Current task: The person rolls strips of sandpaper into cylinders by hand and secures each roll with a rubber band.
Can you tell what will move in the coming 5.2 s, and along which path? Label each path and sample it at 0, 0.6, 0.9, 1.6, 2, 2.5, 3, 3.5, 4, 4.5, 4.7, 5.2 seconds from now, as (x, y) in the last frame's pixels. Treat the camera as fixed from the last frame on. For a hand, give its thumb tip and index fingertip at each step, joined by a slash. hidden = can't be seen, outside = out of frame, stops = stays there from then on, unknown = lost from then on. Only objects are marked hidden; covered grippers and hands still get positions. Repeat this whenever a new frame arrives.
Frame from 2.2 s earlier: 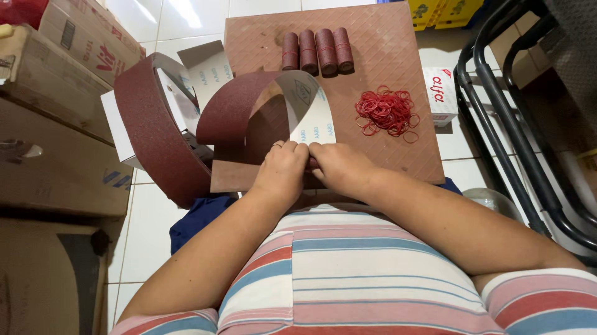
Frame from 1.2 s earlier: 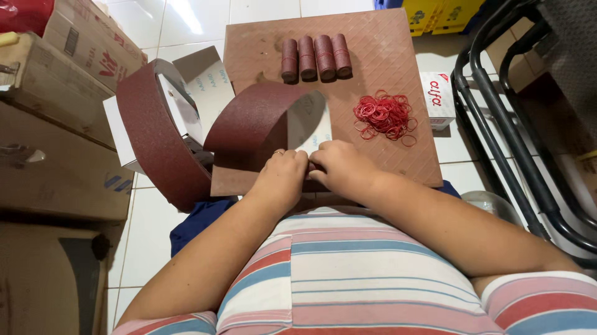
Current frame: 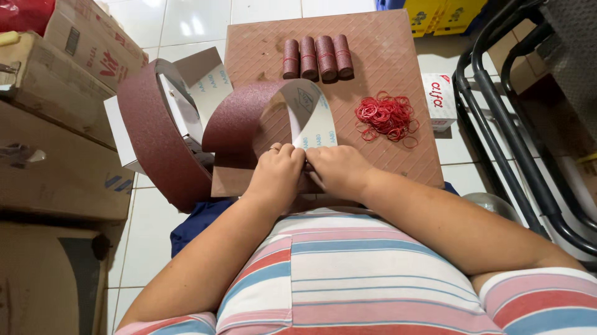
maroon sandpaper strip with white backing: (298, 100) (294, 110) (298, 105) (289, 105) (293, 98) (289, 110) (296, 101) (294, 105) (276, 113) (272, 105) (273, 95) (291, 113)
left hand: (291, 167)/(295, 164) (293, 167)/(288, 161) (291, 170)/(287, 160) (291, 170)/(293, 163) (289, 163)/(295, 158) (298, 169)/(298, 164) (289, 166)/(290, 162) (212, 155)/(252, 162) (204, 134)/(204, 132) (191, 49)/(179, 37) (230, 5)/(225, 10) (286, 113)/(288, 99)
right hand: (312, 171)/(314, 162) (330, 141)/(313, 142) (331, 140)/(313, 140) (309, 155)/(309, 148) (315, 163)/(315, 153) (312, 172)/(319, 161) (310, 158)/(310, 154) (314, 166)/(317, 158) (313, 181)/(313, 170) (317, 199)/(323, 191) (316, 205)/(326, 197) (317, 179)/(318, 171)

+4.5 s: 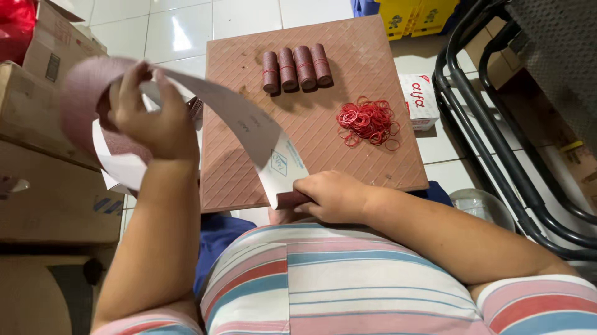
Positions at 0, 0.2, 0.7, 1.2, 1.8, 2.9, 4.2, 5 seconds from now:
maroon sandpaper strip with white backing: (244, 121) (245, 111) (266, 127) (256, 152) (259, 143) (265, 143) (263, 142) (253, 145)
left hand: (158, 73)/(144, 63) (193, 27)/(189, 32) (261, 127)/(263, 113) (288, 192)/(279, 184) (278, 180)/(273, 168) (291, 180)/(280, 169) (281, 179)/(278, 167) (286, 175)/(281, 170)
right hand: (299, 209)/(305, 201) (299, 215)/(308, 207) (297, 190)/(298, 182) (299, 195)/(295, 177) (301, 177)/(308, 154) (306, 187)/(308, 157) (298, 186)/(308, 171) (310, 191)/(310, 176)

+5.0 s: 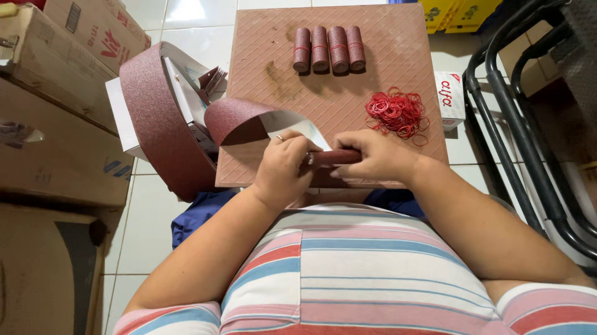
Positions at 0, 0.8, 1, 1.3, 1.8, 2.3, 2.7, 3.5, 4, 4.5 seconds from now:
maroon sandpaper strip with white backing: (287, 123) (297, 123) (291, 116) (292, 118) (299, 120) (298, 116) (295, 116) (294, 124) (292, 120) (283, 120)
left hand: (318, 159)/(315, 153) (312, 169)/(314, 163) (310, 173)/(307, 165) (306, 171)/(303, 162) (306, 161)/(308, 161) (300, 172)/(305, 167) (296, 170)/(300, 164) (296, 165)/(300, 166) (295, 166)/(296, 161) (296, 154)/(298, 156)
right hand: (338, 178)/(341, 162) (335, 178)/(327, 168) (330, 165)/(322, 151) (325, 156)/(322, 150) (326, 169)/(326, 161) (322, 155)/(321, 153) (317, 154)/(318, 152) (318, 178)/(318, 167) (313, 158)/(312, 156) (310, 172)/(314, 164)

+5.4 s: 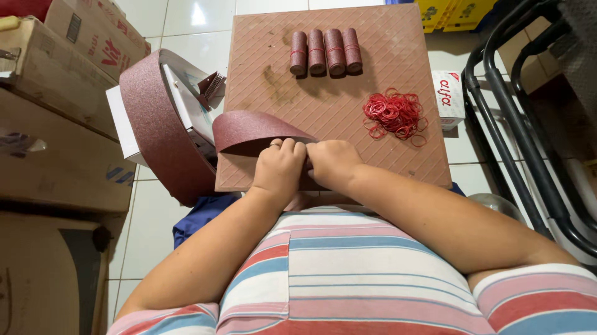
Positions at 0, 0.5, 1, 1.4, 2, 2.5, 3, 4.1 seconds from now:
maroon sandpaper strip with white backing: (274, 127) (273, 125) (268, 131) (265, 113) (295, 137) (310, 116) (307, 107) (313, 97)
left hand: (298, 154)/(296, 157) (297, 174)/(295, 165) (224, 136)/(241, 150) (246, 105)/(244, 113) (320, 90)/(305, 89) (309, 112)/(309, 110) (327, 154)/(315, 119) (316, 156)/(318, 157)
right hand: (312, 165)/(318, 162) (305, 157)/(298, 147) (311, 162)/(308, 156) (325, 185)/(327, 167) (307, 194)/(300, 191) (304, 167)/(305, 158) (329, 162)/(333, 149) (342, 168)/(336, 155)

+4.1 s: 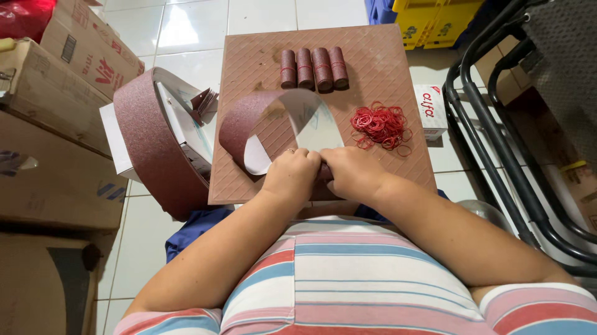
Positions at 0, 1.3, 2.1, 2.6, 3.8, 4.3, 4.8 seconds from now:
maroon sandpaper strip with white backing: (302, 112) (305, 106) (291, 108) (299, 112) (299, 115) (298, 119) (292, 119)
left hand: (306, 168)/(309, 169) (299, 162)/(299, 166) (292, 167)/(295, 162) (293, 158)/(296, 160) (293, 161)/(295, 163) (291, 167)/(294, 169) (287, 163)/(290, 164)
right hand: (332, 179)/(326, 167) (317, 182)/(319, 171) (317, 157)/(317, 157) (311, 173)/(313, 161) (309, 176)/(311, 163) (310, 183)/(307, 170) (313, 164)/(310, 160)

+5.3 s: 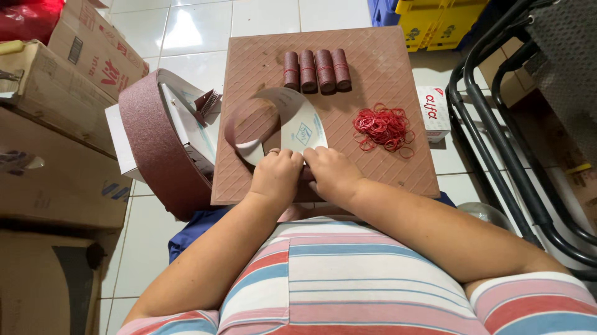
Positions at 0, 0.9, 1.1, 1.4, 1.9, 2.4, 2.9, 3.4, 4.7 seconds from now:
maroon sandpaper strip with white backing: (297, 121) (299, 124) (300, 126) (286, 128) (287, 127) (293, 123) (288, 122) (285, 123) (284, 135)
left hand: (292, 167)/(293, 167) (294, 175)/(291, 161) (292, 175)/(291, 162) (292, 176)/(291, 164) (294, 182)/(291, 170) (292, 167)/(292, 162) (287, 169)/(289, 166) (284, 168)/(288, 163) (299, 185)/(297, 173)
right hand: (313, 181)/(309, 160) (323, 155)/(311, 146) (323, 156)/(313, 146) (308, 183)/(299, 149) (309, 159)/(310, 159) (312, 176)/(314, 162) (312, 175)/(302, 153) (305, 167)/(300, 152) (309, 164)/(309, 163)

